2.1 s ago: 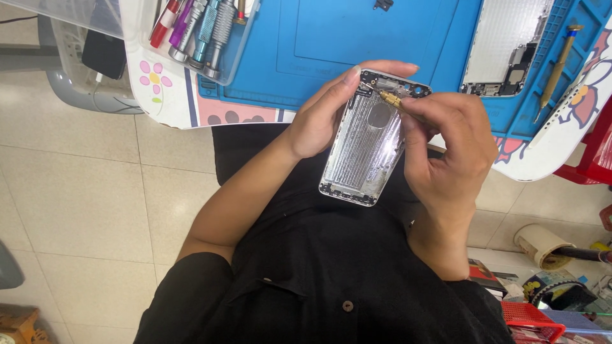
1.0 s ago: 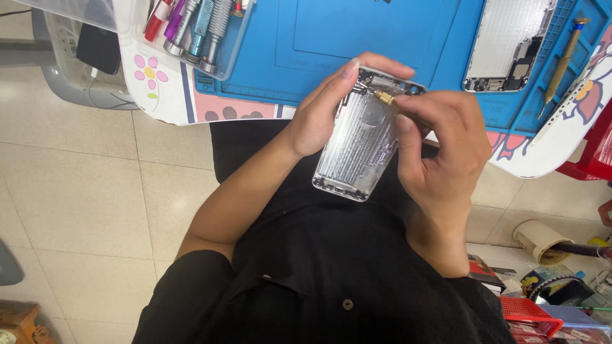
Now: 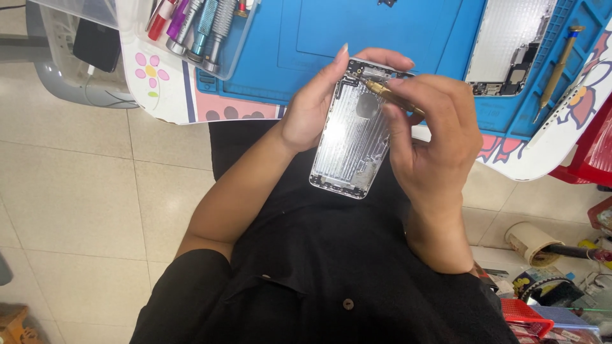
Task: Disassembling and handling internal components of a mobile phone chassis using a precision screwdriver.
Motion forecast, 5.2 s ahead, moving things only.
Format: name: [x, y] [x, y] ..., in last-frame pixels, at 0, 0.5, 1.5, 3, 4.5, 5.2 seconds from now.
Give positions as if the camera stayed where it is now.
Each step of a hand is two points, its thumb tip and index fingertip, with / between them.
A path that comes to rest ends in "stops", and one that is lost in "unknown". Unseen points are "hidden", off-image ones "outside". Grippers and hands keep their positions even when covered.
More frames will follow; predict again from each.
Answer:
gold precision screwdriver: [395, 97] [399, 96] [403, 95] [419, 100] [519, 17] [445, 28]
right hand: [386, 98]/[397, 83] [384, 97]/[405, 75] [391, 95]/[416, 69] [398, 96]/[445, 72] [502, 14]/outside [444, 43]/outside

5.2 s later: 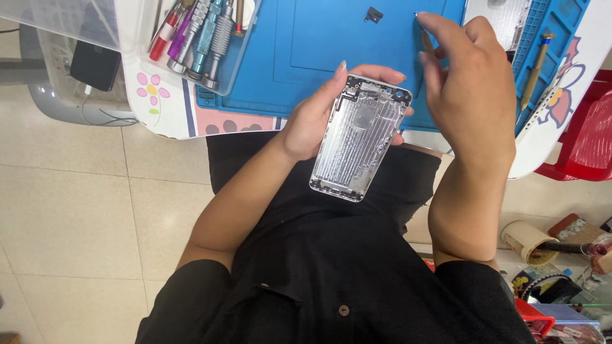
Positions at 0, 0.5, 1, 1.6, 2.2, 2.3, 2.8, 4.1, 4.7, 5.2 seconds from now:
gold precision screwdriver: [427, 46] [425, 40] [449, 38] [388, 101] [443, 97] [470, 90] [485, 26] [405, 109] [376, 135] [356, 134]
black L-shaped flex cable: [347, 96] [347, 98] [352, 94] [352, 92] [397, 86] [411, 79] [431, 18] stops
small thin black flex cable: hidden hidden hidden [380, 77] [368, 80] [369, 82] [367, 85] [345, 86] [334, 101] [327, 116]
left hand: [336, 61]/[396, 81] [339, 62]/[398, 85] [342, 60]/[402, 78] [340, 57]/[400, 74] [338, 55]/[402, 63] [336, 55]/[400, 63] [336, 58]/[402, 68] [306, 58]/[388, 59] [308, 71]/[362, 81] [307, 98]/[353, 80]
right hand: [428, 59]/[427, 19] [426, 59]/[430, 7] [453, 53]/[462, 14] [360, 98]/[370, 81] [406, 90]/[416, 89] [432, 79]/[441, 84] [450, 28]/[459, 30] [401, 112]/[423, 80] [369, 139]/[378, 113] [354, 142]/[363, 123]

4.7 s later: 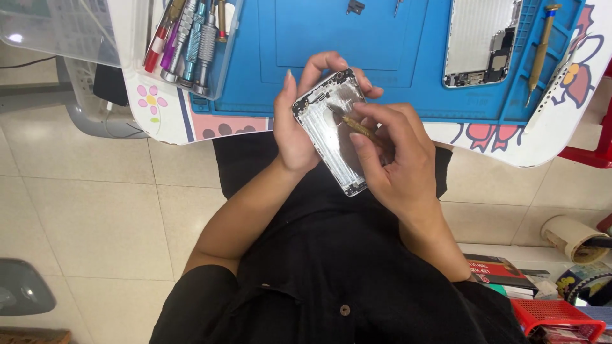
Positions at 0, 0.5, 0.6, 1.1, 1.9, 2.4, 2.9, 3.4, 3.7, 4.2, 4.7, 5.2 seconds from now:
silver phone chassis: [339, 131] [354, 126] [362, 124] [362, 126] [359, 125] [362, 125] [362, 126] [362, 126] [362, 125] [359, 123] [356, 123] [354, 124]
gold precision screwdriver: [361, 129] [338, 129] [336, 133] [333, 134] [331, 135] [335, 136] [334, 137] [335, 137] [336, 137] [333, 137] [338, 138] [332, 136]
small thin black flex cable: [317, 99] [310, 114] [315, 111] [314, 116] [310, 114] [314, 115] [314, 116] [315, 116] [315, 115] stops
left hand: [289, 73]/[341, 76] [289, 98]/[333, 77] [290, 100]/[328, 82] [297, 107]/[323, 91] [278, 94]/[320, 92] [286, 97]/[323, 93] [289, 99]/[324, 95] [289, 99]/[325, 93] [288, 98]/[327, 92] [282, 96]/[323, 90] stops
right hand: [355, 133]/[360, 107] [338, 138]/[343, 118] [336, 144]/[339, 124] [335, 145]/[336, 127] [333, 145]/[335, 127] [337, 144]/[338, 128] [336, 144]/[338, 130] [337, 144]/[338, 129] [337, 143]/[339, 128] [332, 148]/[333, 123] [328, 143]/[335, 125] [329, 140]/[337, 106]

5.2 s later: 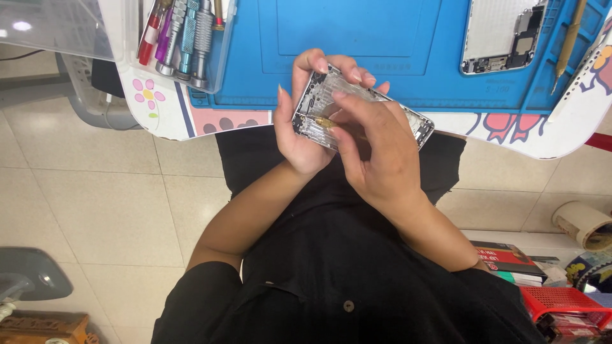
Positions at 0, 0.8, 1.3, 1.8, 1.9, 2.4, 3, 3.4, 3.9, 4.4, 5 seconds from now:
silver phone chassis: [359, 114] [360, 115] [358, 116] [357, 128] [354, 134] [337, 148] [338, 142] [339, 142] [343, 136] [350, 133] [348, 134]
gold precision screwdriver: [335, 127] [342, 131] [352, 132] [438, 97] [451, 71] [347, 29] [352, 6] [339, 5] [422, 22] [348, 103] [335, 100]
small thin black flex cable: [311, 104] [310, 103] [308, 104] [308, 105] [308, 111] [299, 117] [299, 114] [301, 113] [301, 100] [317, 97] [312, 97]
left hand: [278, 89]/[325, 80] [277, 88]/[325, 78] [274, 88]/[323, 77] [271, 91]/[323, 81] [268, 93]/[325, 85] [262, 92]/[328, 98] [261, 91]/[327, 94] [264, 92]/[330, 93] [272, 73]/[334, 76] [302, 49]/[372, 62] [299, 49]/[363, 58]
right hand: [332, 132]/[340, 95] [331, 134]/[337, 101] [346, 133]/[352, 97] [443, 104]/[474, 84] [453, 80]/[492, 46] [355, 40]/[342, 18] [363, 38]/outside [360, 35]/outside [384, 25]/outside [323, 106]/[327, 92] [313, 104]/[326, 93]

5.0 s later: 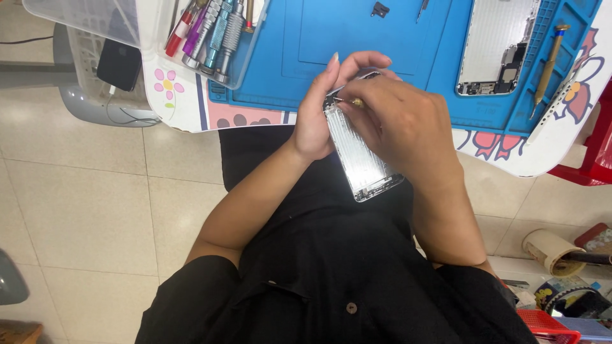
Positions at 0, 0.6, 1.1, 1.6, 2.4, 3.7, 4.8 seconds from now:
silver phone chassis: [364, 137] [367, 134] [361, 136] [346, 139] stops
gold precision screwdriver: [360, 102] [364, 98] [426, 16] [423, 12] [419, 5] hidden hidden
small thin black flex cable: [338, 98] [346, 89] [387, 14] hidden hidden hidden outside
left hand: [328, 55]/[385, 69] [330, 55]/[381, 52] [329, 59]/[382, 61] [327, 67]/[374, 84] stops
right hand: [338, 105]/[352, 95] [350, 99]/[358, 88] [401, 14]/[404, 16] outside [405, 0]/outside outside outside

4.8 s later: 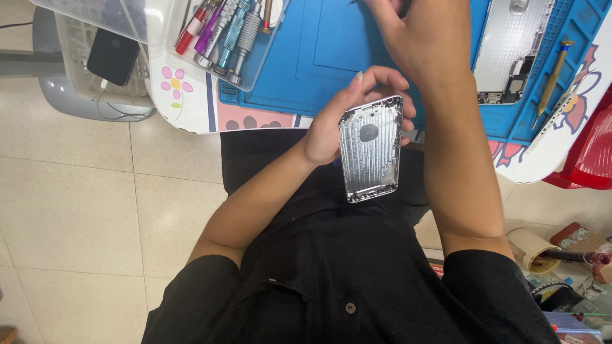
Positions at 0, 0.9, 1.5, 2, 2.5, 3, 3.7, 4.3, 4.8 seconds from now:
silver phone chassis: [371, 149] [371, 148] [371, 147] [371, 147] [371, 144] [371, 155] [385, 149] [399, 123] [306, 66]
gold precision screwdriver: hidden hidden [398, 13] [399, 14] [460, 43] [444, 172] [436, 174] [447, 155] [391, 148]
left hand: [353, 75]/[399, 92] [352, 75]/[398, 92] [352, 75]/[398, 92] [352, 74]/[398, 91] [350, 68]/[397, 87] [344, 61]/[399, 83] [353, 74]/[416, 85] [386, 173]/[379, 171] [305, 117]/[319, 117]
right hand: outside/[389, 7] [394, 10]/[392, 10] [381, 9]/[384, 11] [381, 12]/[383, 10] [444, 47]/[437, 27] [437, 172]/[424, 157] [408, 174]/[422, 171] [422, 154]/[437, 152] [365, 158]/[377, 132]

